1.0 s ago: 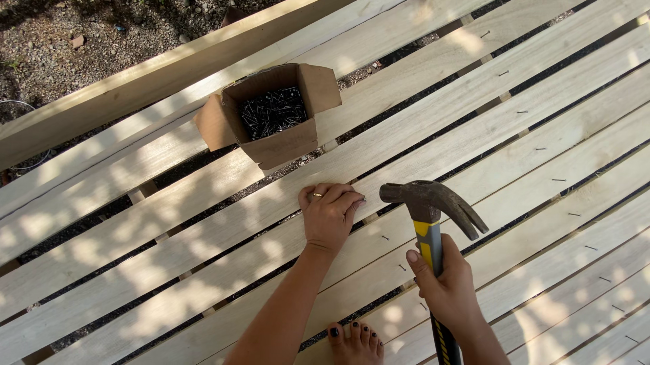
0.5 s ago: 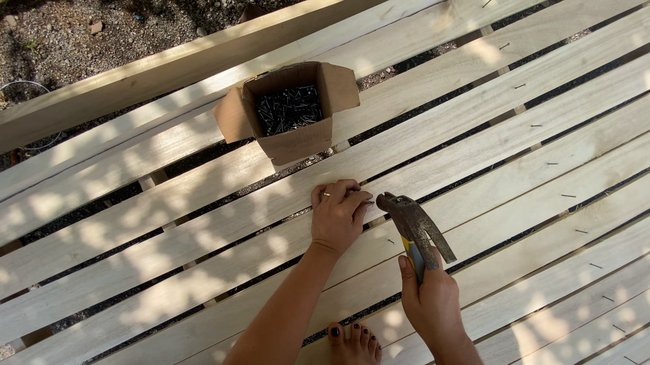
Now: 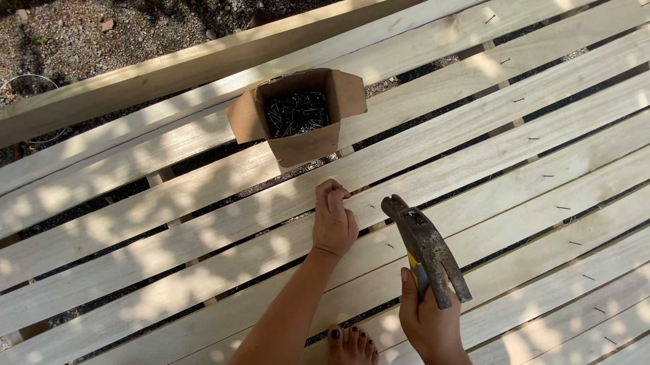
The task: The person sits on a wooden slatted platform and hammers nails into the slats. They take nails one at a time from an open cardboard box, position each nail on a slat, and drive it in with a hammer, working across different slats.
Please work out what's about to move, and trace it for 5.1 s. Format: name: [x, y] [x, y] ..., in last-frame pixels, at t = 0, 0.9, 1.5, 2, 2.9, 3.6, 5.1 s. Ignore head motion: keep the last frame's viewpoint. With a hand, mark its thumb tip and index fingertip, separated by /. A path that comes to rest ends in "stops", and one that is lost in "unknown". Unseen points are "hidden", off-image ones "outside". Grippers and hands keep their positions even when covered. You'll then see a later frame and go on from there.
claw hammer with yellow and black handle: [425, 272] [412, 187] [441, 204] [475, 229] [434, 222] [434, 238] [395, 214]
small dark nail: hidden hidden hidden hidden [379, 215] [349, 170] [356, 173]
left hand: [340, 211]/[344, 194] [306, 109]/[309, 106] [368, 146]/[357, 151] [454, 232]/[431, 239] [383, 210]/[383, 210] [353, 173]/[350, 171] [358, 175]/[357, 173]
right hand: [401, 267]/[411, 257] [394, 185]/[394, 197] [425, 202]/[420, 210] [446, 242]/[460, 226] [403, 233]/[419, 215] [404, 245]/[419, 230] [383, 217]/[396, 222]

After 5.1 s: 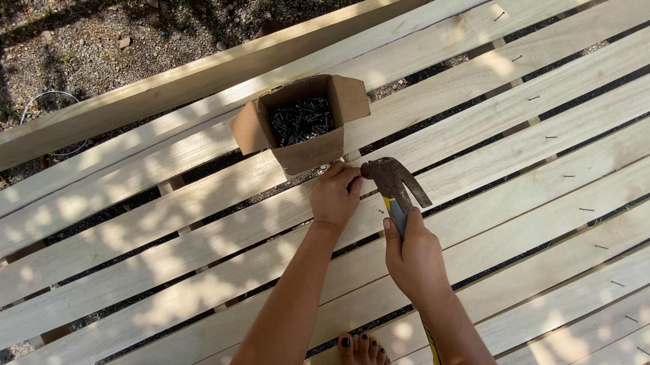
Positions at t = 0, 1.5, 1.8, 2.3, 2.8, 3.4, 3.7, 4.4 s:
claw hammer with yellow and black handle: [399, 216] [400, 189] [383, 186] [340, 187] [353, 198] [369, 198] [404, 203] [405, 194]
open cardboard box of nails: [302, 123] [288, 114] [246, 147] [200, 194] stops
small dark nail: hidden hidden hidden hidden hidden [264, 187] [334, 184] [343, 130]
left hand: [362, 177]/[361, 175] [310, 141]/[313, 119] [252, 175]/[265, 165] [232, 171]/[236, 171] [224, 176]/[228, 177] [266, 191]/[261, 195] [336, 175]/[336, 174] [340, 129]/[340, 130]
right hand: [387, 219]/[401, 224] [386, 189]/[389, 204] [369, 189]/[372, 202] [330, 194]/[337, 202] [342, 202]/[350, 217] [358, 201]/[360, 214] [391, 203]/[393, 217] [393, 198]/[402, 204]

